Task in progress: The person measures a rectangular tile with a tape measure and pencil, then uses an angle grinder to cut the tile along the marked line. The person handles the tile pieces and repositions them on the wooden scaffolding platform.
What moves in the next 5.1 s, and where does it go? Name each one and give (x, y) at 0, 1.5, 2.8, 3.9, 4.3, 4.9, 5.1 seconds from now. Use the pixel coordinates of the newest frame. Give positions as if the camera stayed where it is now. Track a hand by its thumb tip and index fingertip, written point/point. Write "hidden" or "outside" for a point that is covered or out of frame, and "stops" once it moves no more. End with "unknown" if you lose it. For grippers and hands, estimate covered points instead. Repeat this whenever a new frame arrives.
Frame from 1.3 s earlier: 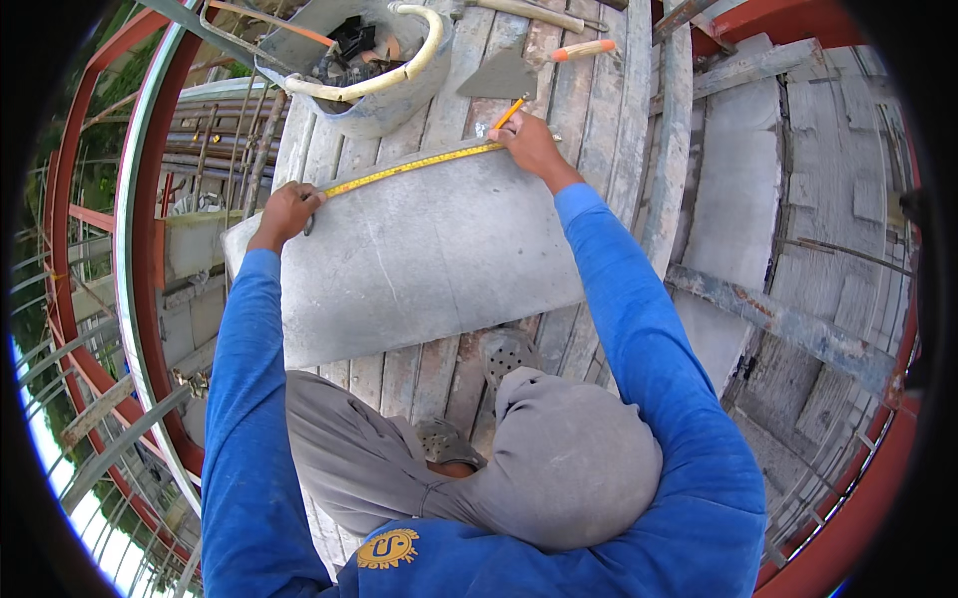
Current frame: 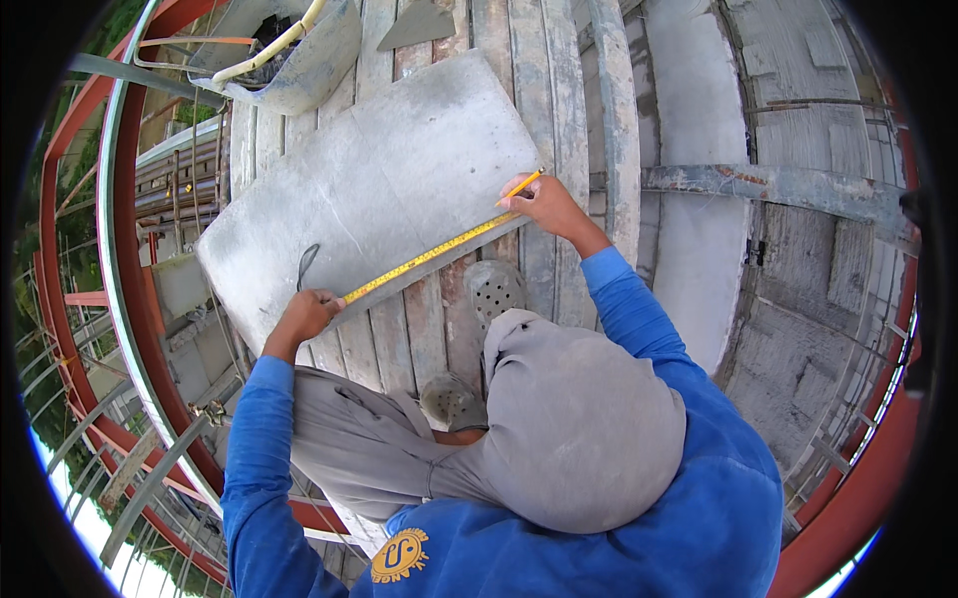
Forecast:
yellow tape measure: (329, 306) (332, 309) (506, 273) (498, 261) stops
orange pencil: (524, 184) (509, 193) (486, 262) (475, 252) stops
left hand: (342, 303)/(333, 311) (346, 307)/(338, 312) (454, 174)/(452, 176) (454, 174)/(418, 130) stops
right hand: (503, 203)/(506, 200) (500, 213)/(501, 210) (499, 278)/(508, 269) (492, 268)/(497, 259) stops

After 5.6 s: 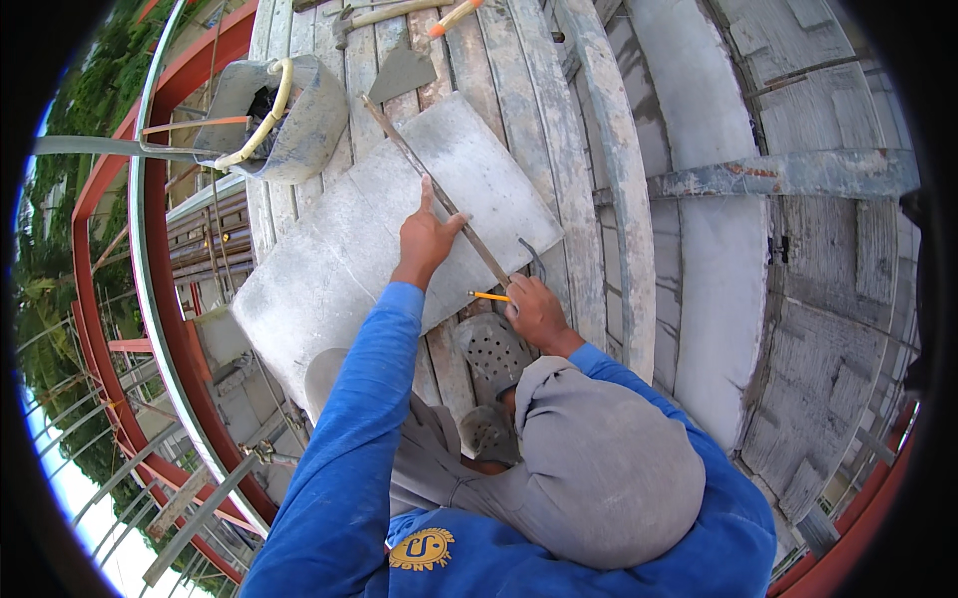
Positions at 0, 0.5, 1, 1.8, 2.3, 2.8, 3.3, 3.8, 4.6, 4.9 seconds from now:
orange pencil: (489, 296) (491, 298) (491, 297) (494, 295) (523, 167) (421, 132) (495, 231) (488, 172) (503, 166) (513, 159)
right hand: (513, 305)/(511, 294) (513, 305)/(512, 294) (513, 309)/(512, 296) (508, 306)/(515, 295) (505, 187)/(505, 187) (411, 134)/(411, 129) (485, 233)/(483, 227) (472, 175)/(470, 167) (487, 167)/(487, 163) (495, 160)/(495, 157)

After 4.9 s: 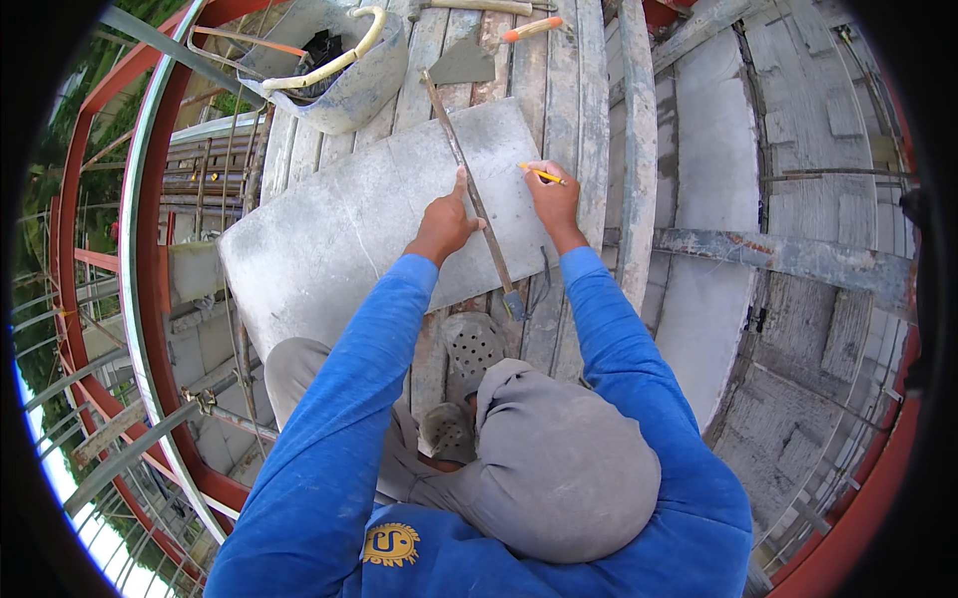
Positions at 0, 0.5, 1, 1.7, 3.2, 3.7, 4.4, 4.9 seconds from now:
yellow tape measure: (515, 303) (515, 303) (515, 302) (510, 305) (237, 418) (283, 435) (324, 490) (354, 503)
orange pencil: (543, 175) (549, 164) (545, 146) (523, 323) (505, 126) (311, 364) (539, 131) (513, 174)
left hand: (482, 226)/(455, 168) (481, 225)/(454, 167) (481, 225)/(455, 166) (488, 227)/(455, 175) (236, 436)/(224, 403) (281, 429)/(271, 391) (314, 481)/(321, 474) (340, 491)/(348, 483)
right hand: (527, 171)/(527, 169) (536, 163)/(535, 161) (533, 147)/(534, 145) (501, 316)/(522, 308) (481, 119)/(536, 97) (253, 365)/(285, 358) (521, 126)/(520, 123) (497, 173)/(497, 173)

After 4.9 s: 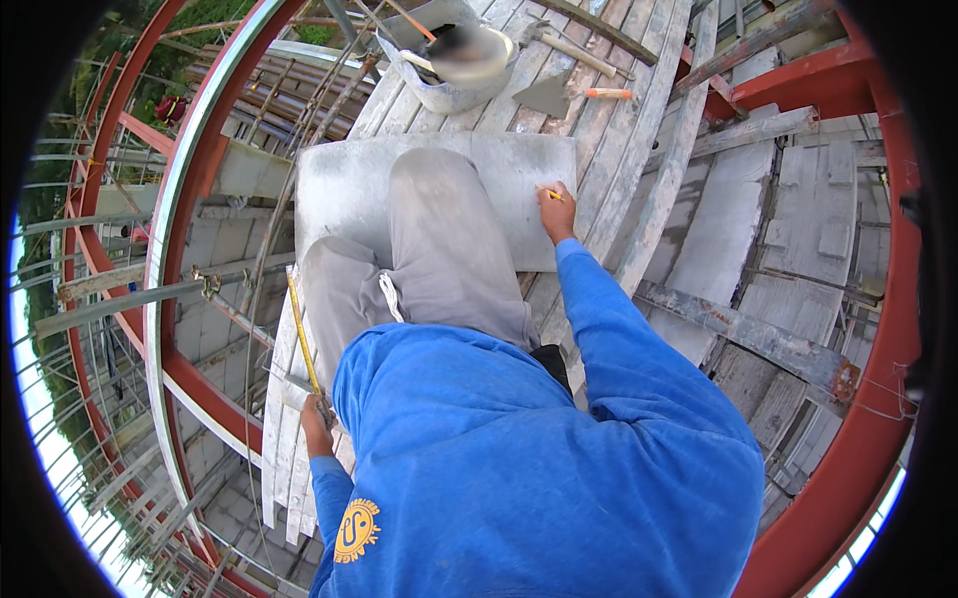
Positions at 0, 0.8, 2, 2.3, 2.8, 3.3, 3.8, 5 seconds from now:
yellow tape measure: (323, 410) (306, 388) (417, 431) (349, 403) (559, 130) (621, 161) (586, 117) (506, 115)
orange pencil: (552, 194) (501, 128) (82, 263) (257, 307) (591, 139) (619, 169) (587, 125) (512, 113)
left hand: (316, 395)/(325, 391) (309, 381)/(311, 369) (403, 418)/(406, 411) (331, 402)/(335, 393) (347, 245)/(348, 221) (320, 293)/(318, 285) (313, 355)/(307, 349) (302, 343)/(301, 336)
right hand: (541, 189)/(541, 189) (473, 116)/(464, 116) (88, 294)/(102, 280) (247, 332)/(265, 318) (550, 139)/(557, 106) (604, 174)/(616, 156) (583, 132)/(576, 112) (500, 115)/(512, 104)

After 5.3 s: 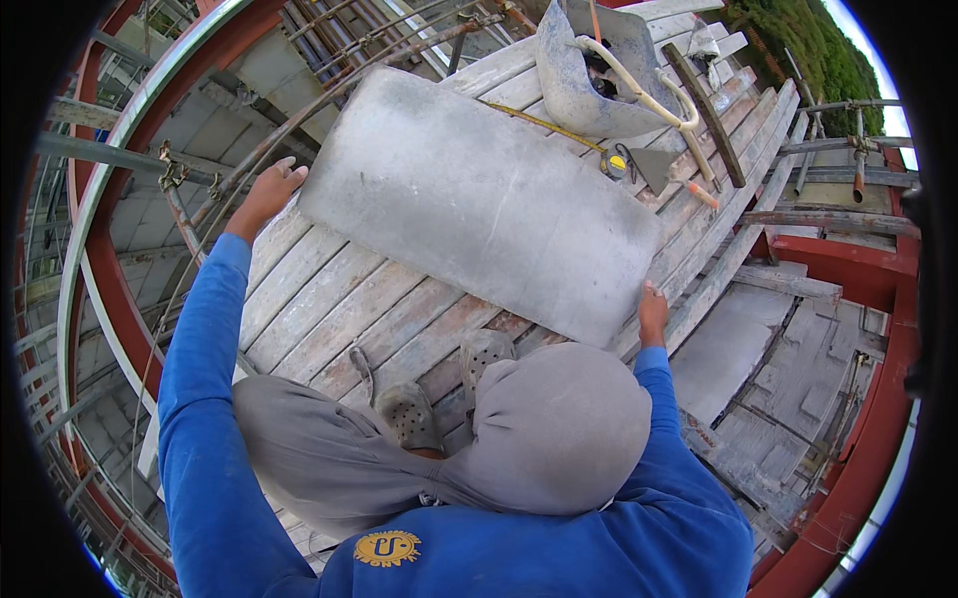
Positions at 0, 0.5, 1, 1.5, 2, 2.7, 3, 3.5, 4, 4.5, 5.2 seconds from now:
large grey rectangular tile: (479, 206) (489, 196) (463, 223) stops
narrow grey tile offcut: (252, 385) (252, 385) (244, 381) (248, 362) (199, 334) outside outside outside (202, 590) (212, 541) (218, 552)
left hand: (307, 168)/(293, 161) (372, 138)/(356, 141) (269, 364)/(223, 382) (283, 377)/(239, 389) (242, 342)/(190, 354) outside outside outside (218, 594)/(214, 597) (227, 543)/(217, 547) outside
right hand: (650, 281)/(648, 286) (651, 273)/(639, 280) (620, 240)/(625, 250) (399, 425)/(397, 376) (427, 413)/(453, 378) (771, 267)/(791, 294) (489, 481)/(551, 476) unknown

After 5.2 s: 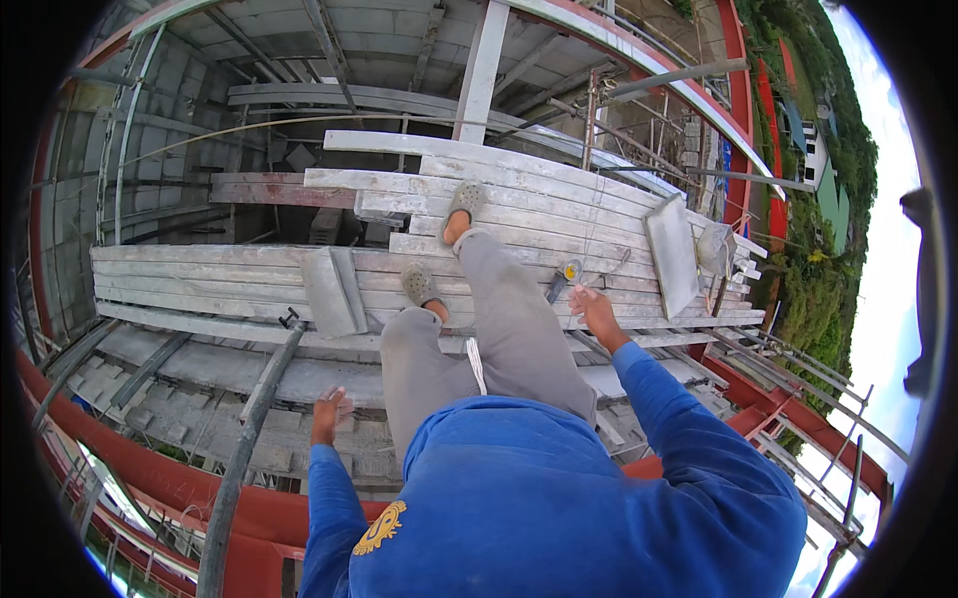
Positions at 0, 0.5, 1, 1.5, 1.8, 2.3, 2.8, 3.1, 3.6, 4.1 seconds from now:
large grey rectangular tile: (672, 254) (672, 254) (672, 254) (672, 254) (672, 254) (672, 254) (669, 248) (662, 251) (669, 279) (658, 279)
squarish grey tile piece: hidden hidden hidden hidden hidden hidden hidden hidden (665, 220) (644, 216)
left hand: (342, 389)/(335, 385) (281, 308)/(279, 300) (405, 277)/(391, 275) (603, 197)/(587, 190) (600, 225)/(587, 221) (670, 211)/(658, 206) (660, 205)/(650, 187) (664, 196)/(649, 187) (674, 204)/(657, 188) (652, 194)/(634, 186)
right hand: (576, 286)/(568, 295) (568, 365)/(567, 373) (594, 375)/(587, 376) (644, 370)/(640, 368) (659, 353)/(655, 352) (688, 330)/(684, 331) (682, 298)/(674, 304) (684, 303)/(674, 308) (699, 308)/(691, 312) (685, 308)/(674, 313)

